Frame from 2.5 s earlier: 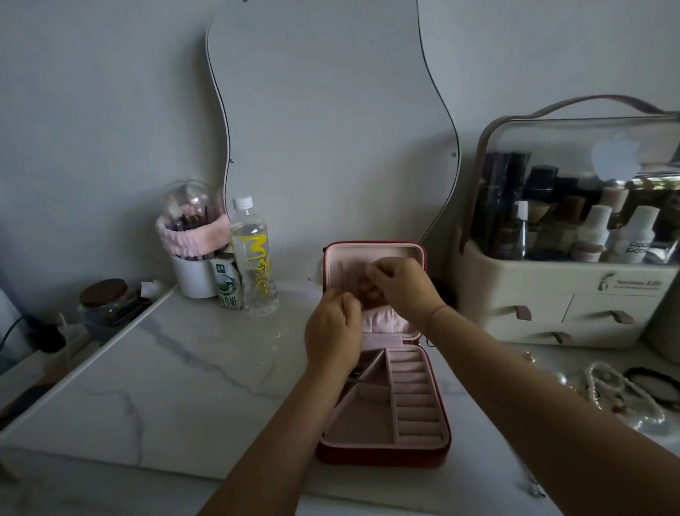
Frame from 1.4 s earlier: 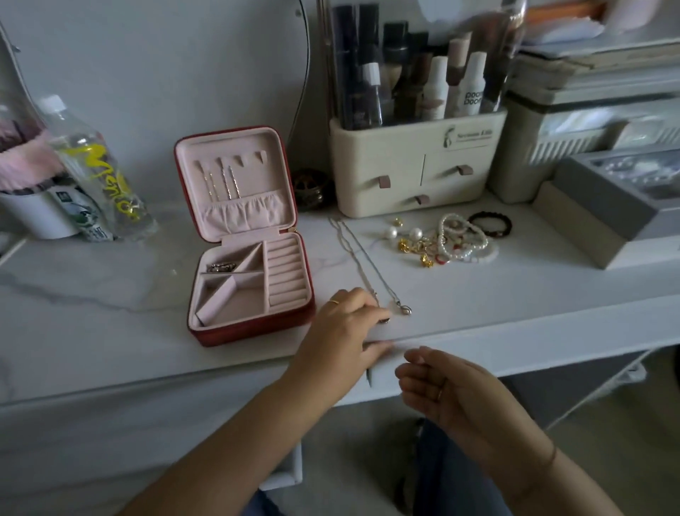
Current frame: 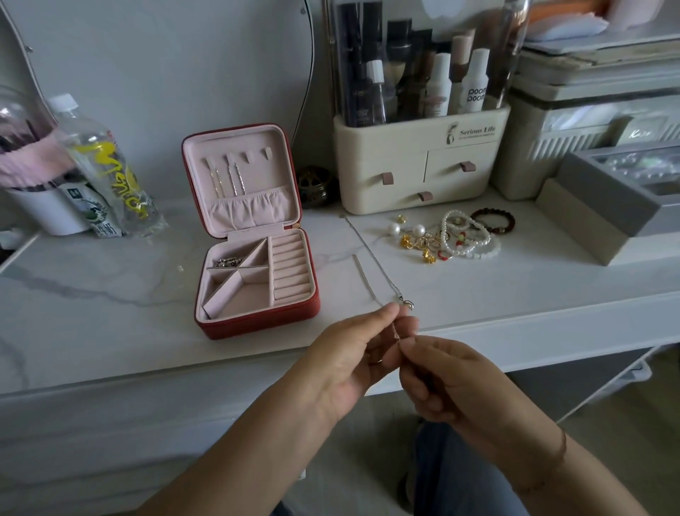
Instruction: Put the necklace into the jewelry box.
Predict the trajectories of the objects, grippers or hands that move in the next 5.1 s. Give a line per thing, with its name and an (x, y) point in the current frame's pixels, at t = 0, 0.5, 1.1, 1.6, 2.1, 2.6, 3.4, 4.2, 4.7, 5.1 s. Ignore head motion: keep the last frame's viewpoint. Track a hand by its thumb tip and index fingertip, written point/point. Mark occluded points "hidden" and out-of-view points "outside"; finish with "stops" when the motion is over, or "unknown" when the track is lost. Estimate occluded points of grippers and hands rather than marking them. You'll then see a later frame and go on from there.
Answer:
thin rose-gold necklace: (377, 303) (329, 234) (235, 182) (231, 186) (241, 189) (237, 200) (242, 167) (254, 171) (251, 181) (254, 196)
left hand: (397, 306)/(411, 314) (299, 173)/(316, 175) (238, 122)/(258, 126) (227, 129)/(244, 131) (222, 139)/(237, 137) (202, 133)/(210, 140) (227, 143)/(225, 149) (239, 178)/(241, 189) (226, 194)/(241, 205) (233, 189)/(242, 208)
right hand: (401, 338)/(384, 367) (354, 268)/(337, 291) (242, 156)/(235, 157) (229, 145)/(226, 149) (239, 144)/(238, 150) (253, 151)/(249, 158) (265, 147)/(266, 154) (266, 163)/(280, 180) (256, 205)/(258, 225) (266, 207)/(258, 222)

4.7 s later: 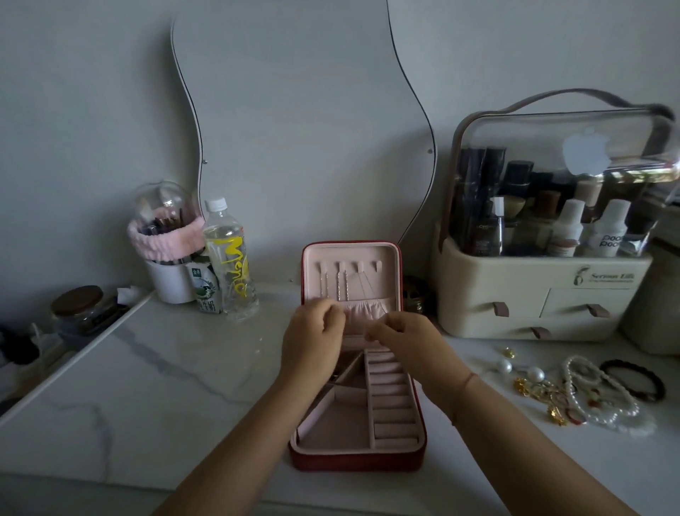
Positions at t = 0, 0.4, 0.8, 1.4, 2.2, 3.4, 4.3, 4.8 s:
thin rose-gold necklace: (365, 298) (368, 314) (362, 288) (360, 281) stops
silver pendant necklace: hidden hidden hidden (492, 415) (502, 443) (475, 357) (429, 288) (382, 268)
left hand: (336, 304)/(345, 314) (339, 296)/(339, 313) (337, 291)/(351, 318) (355, 303)/(349, 312) outside (479, 447)/(475, 404) (397, 247)/(397, 241) (360, 251)/(360, 258)
right hand: (365, 321)/(364, 342) (376, 326)/(367, 342) (372, 257)/(357, 268) (453, 306)/(442, 309) outside (478, 255)/(478, 262) (394, 227)/(393, 246) (390, 246)/(397, 257)

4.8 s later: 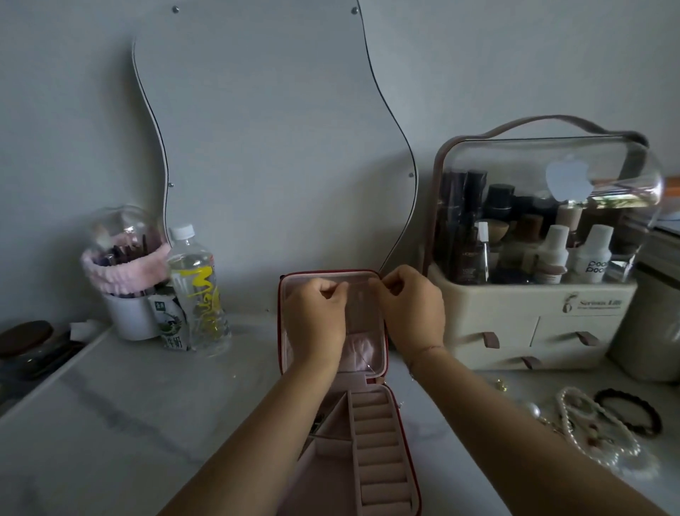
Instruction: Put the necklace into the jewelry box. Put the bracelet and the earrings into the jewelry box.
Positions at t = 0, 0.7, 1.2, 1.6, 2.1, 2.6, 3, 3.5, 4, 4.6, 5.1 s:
red jewelry box: (346, 396) (346, 396) (346, 396) (346, 396) (346, 396) (346, 396) (347, 407) (407, 416) (403, 412) (408, 418) (408, 418)
silver pendant necklace: (364, 298) (361, 320) (369, 346) (391, 365) (357, 320) (417, 325) stops
white pearl strand: (596, 425) (596, 425) (596, 425) (596, 425) (596, 425) (596, 425) (596, 425) (590, 421) (585, 419) (608, 354) (485, 331)
left hand: (341, 281)/(341, 288) (361, 316)/(360, 342) (345, 325)/(349, 328) (349, 318)/(343, 337) (344, 307)/(355, 335) (279, 339)/(287, 334) (303, 402)/(306, 382) (348, 414)/(343, 389) (345, 420)/(337, 393) (361, 385)/(357, 365) (528, 381)/(494, 341)
right hand: (373, 275)/(380, 286) (366, 311)/(372, 326) (381, 378)/(379, 404) (407, 353)/(395, 368) (371, 284)/(360, 290) (381, 374)/(378, 352) (415, 458)/(389, 406) (561, 432)/(552, 416) (597, 411)/(607, 424) (642, 273)/(628, 284) (507, 283)/(499, 300)

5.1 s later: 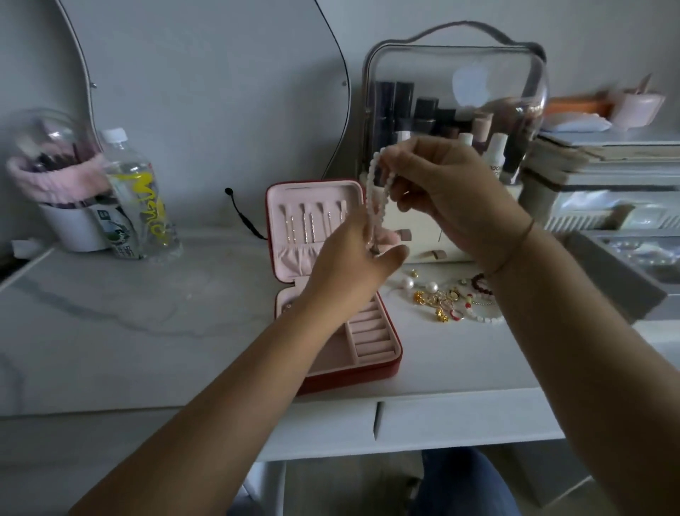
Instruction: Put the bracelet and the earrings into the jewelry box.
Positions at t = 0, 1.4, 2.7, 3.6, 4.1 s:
white pearl strand: (376, 202) (327, 346) (322, 353) stops
dark red bead bracelet: (481, 283) (481, 283) (319, 338) (319, 350) (319, 350)
left hand: (409, 243)/(391, 218) (325, 354)/(325, 350) (281, 298)/(288, 276) (280, 300)/(283, 274) (279, 301)/(282, 274)
right hand: (390, 158)/(383, 173) (419, 273)/(415, 268) (332, 309)/(326, 303) (487, 286)/(492, 285) (492, 284)/(499, 294)

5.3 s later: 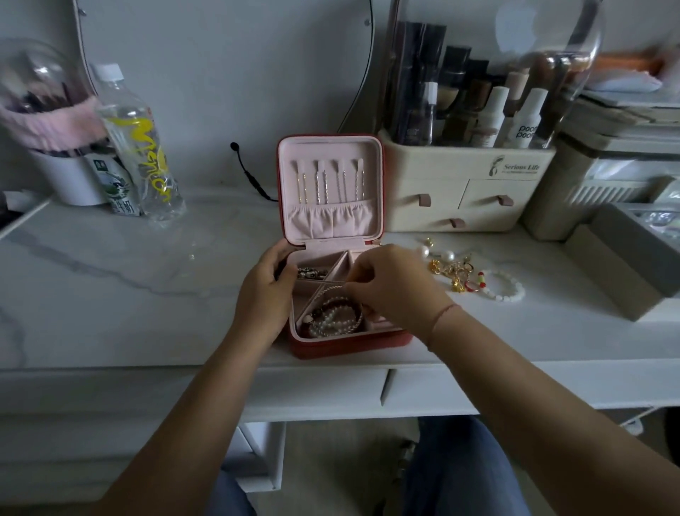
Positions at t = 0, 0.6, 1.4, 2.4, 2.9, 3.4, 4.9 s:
white bead bracelet: (501, 287) (480, 271) (447, 246) (339, 317) stops
gold earring: (458, 285) (458, 285) (458, 285) (458, 285) (435, 265) (361, 258) (359, 259)
right hand: (345, 283)/(350, 289) (461, 259)/(468, 251) (435, 236)/(435, 223) (453, 271)/(455, 266) (429, 266)/(433, 261) (371, 259)/(362, 249) (366, 259)/(359, 258)

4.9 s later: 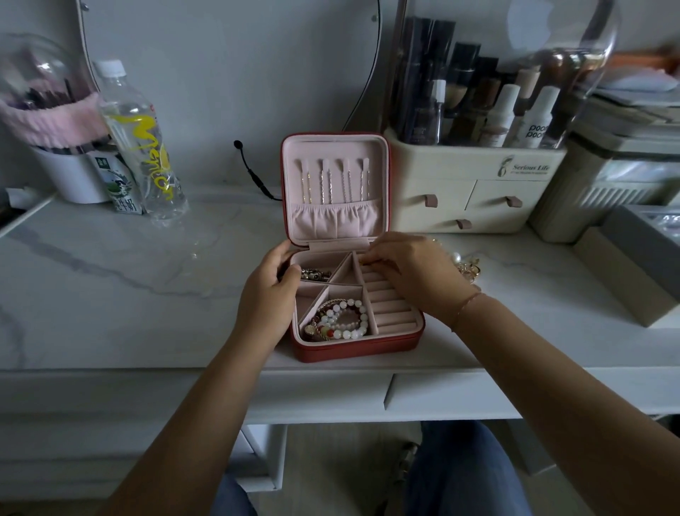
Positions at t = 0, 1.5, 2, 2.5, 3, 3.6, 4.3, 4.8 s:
gold earring: (443, 270) (443, 270) (417, 266) (378, 255) (380, 259) (382, 258) hidden hidden
pearl earring: hidden hidden hidden hidden hidden (442, 259) (374, 264) (366, 263)
right hand: (371, 261)/(364, 259) (453, 263)/(429, 253) (408, 263)/(417, 257) (380, 249)/(381, 242) (389, 251)/(383, 248) (443, 256)/(444, 250) (375, 262)/(360, 251) (367, 255)/(362, 256)

